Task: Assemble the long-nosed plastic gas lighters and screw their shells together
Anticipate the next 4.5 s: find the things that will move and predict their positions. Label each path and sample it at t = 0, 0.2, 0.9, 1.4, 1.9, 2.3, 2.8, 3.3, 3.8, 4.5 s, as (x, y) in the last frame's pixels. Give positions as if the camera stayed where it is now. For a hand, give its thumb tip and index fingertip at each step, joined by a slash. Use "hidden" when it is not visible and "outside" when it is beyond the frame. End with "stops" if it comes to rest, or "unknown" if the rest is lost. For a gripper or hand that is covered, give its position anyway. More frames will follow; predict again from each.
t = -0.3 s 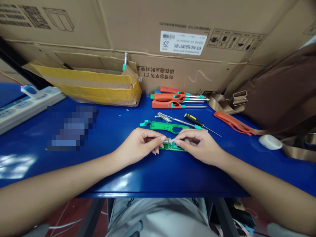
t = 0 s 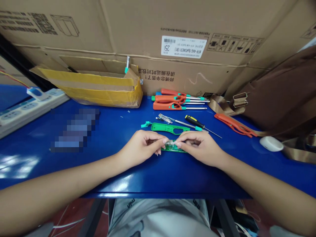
left hand: (170, 142)/(171, 145) (169, 140)/(171, 143) (161, 143)/(164, 146) (162, 143)/(162, 147) (162, 147)/(163, 146) (159, 149)/(161, 146) (159, 149)/(161, 148) (161, 150)/(167, 145) (161, 150)/(171, 150) (160, 149)/(167, 151)
right hand: (175, 145)/(174, 147) (176, 145)/(176, 145) (176, 152)/(171, 141) (176, 152)/(170, 143) (176, 156)/(168, 145) (176, 164)/(165, 147) (178, 164)/(166, 149) (183, 150)/(182, 149) (183, 149)/(182, 152) (183, 146)/(184, 148)

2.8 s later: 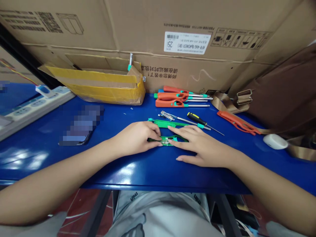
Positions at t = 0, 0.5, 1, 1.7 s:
left hand: (161, 145)/(163, 144) (163, 146)/(169, 141) (163, 146)/(173, 146) (162, 145)/(169, 146)
right hand: (179, 159)/(168, 145) (185, 146)/(184, 145) (185, 145)/(184, 148) (184, 143)/(186, 144)

